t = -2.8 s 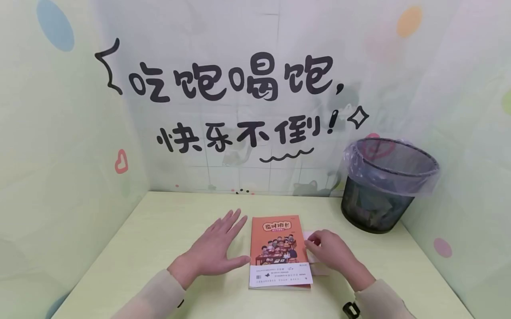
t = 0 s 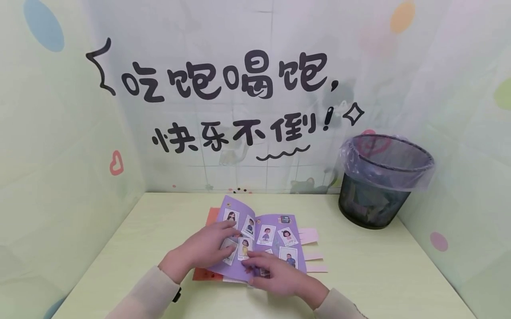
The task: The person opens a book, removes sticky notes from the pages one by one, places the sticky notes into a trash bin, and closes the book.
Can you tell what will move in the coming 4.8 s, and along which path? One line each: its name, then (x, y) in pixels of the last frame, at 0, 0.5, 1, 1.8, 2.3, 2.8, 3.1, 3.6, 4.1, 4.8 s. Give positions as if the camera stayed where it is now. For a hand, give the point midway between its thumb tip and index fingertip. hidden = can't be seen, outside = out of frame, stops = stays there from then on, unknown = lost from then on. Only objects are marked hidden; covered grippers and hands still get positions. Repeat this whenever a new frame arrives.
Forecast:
left hand: (230, 241) (227, 252) (225, 256) unknown
right hand: (238, 271) (239, 276) (267, 247) (291, 244) (287, 239) (276, 228) (259, 238) (240, 257) (235, 268) (231, 271)

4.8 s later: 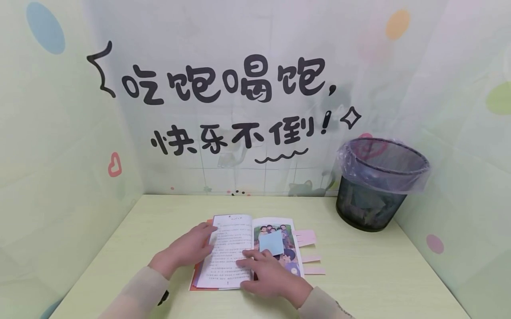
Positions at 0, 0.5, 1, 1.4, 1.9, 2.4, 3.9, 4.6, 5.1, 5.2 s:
blue square sticky note: (271, 243) (271, 243) (271, 243) (271, 243) (270, 244) (270, 246) (321, 181) (380, 152) hidden hidden
left hand: (209, 238) (239, 238) (242, 241) (248, 245) (252, 253) stops
right hand: (230, 273) (230, 273) (230, 273) (248, 261) (273, 253) (273, 254) (328, 183) (390, 157) (395, 163) (392, 163)

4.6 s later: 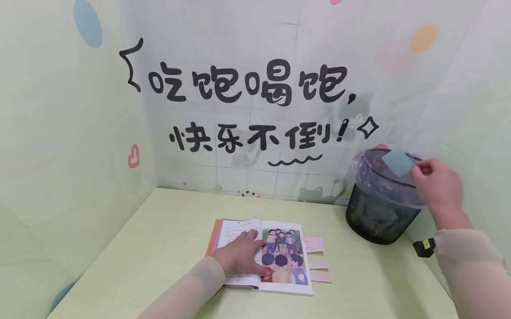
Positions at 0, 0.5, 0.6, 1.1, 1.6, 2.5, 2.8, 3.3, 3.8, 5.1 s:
narrow pink sticky note strip: (314, 240) (314, 240) (314, 240) (314, 240) (314, 240) (311, 236) (310, 237) (309, 236) (312, 238) (347, 182)
right hand: (408, 168) (412, 175) (409, 174) (367, 179) (329, 201) (300, 235) (299, 238) (301, 240) (307, 240) (345, 183)

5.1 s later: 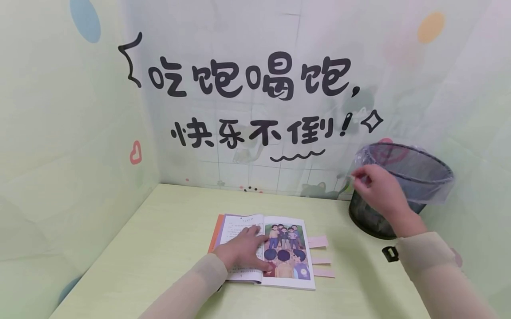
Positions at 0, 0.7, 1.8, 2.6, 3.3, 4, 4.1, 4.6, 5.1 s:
narrow pink sticky note strip: (350, 178) (408, 162) hidden hidden hidden hidden hidden hidden hidden
left hand: (264, 251) (264, 252) (264, 251) (264, 251) (264, 251) (264, 251) (264, 251) (252, 237) (227, 243)
right hand: (348, 179) (406, 161) (345, 190) (308, 251) (301, 258) (299, 254) (298, 250) (294, 233) (271, 240)

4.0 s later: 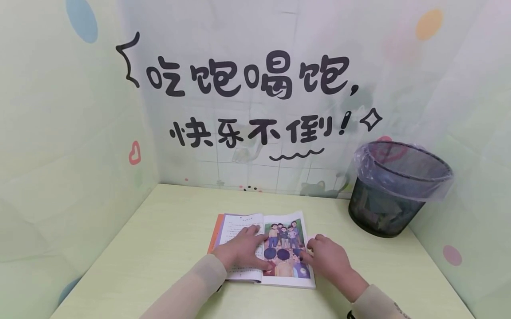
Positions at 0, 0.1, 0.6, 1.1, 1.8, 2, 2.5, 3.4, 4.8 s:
left hand: (264, 250) (264, 250) (252, 236) (227, 242) (212, 225) (218, 219) (252, 229) (260, 238) unknown
right hand: (298, 253) (298, 249) (293, 232) (270, 239) (246, 265) (244, 266) (244, 266) (270, 248) (298, 255)

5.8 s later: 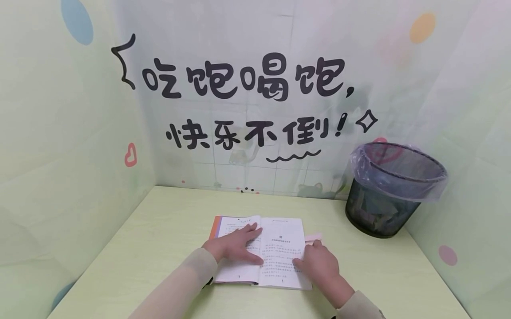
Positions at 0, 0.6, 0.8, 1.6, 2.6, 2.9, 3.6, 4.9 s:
right hand: (295, 260) (295, 262) (293, 259) (289, 237) (261, 243) (249, 255) (242, 272) (279, 247)

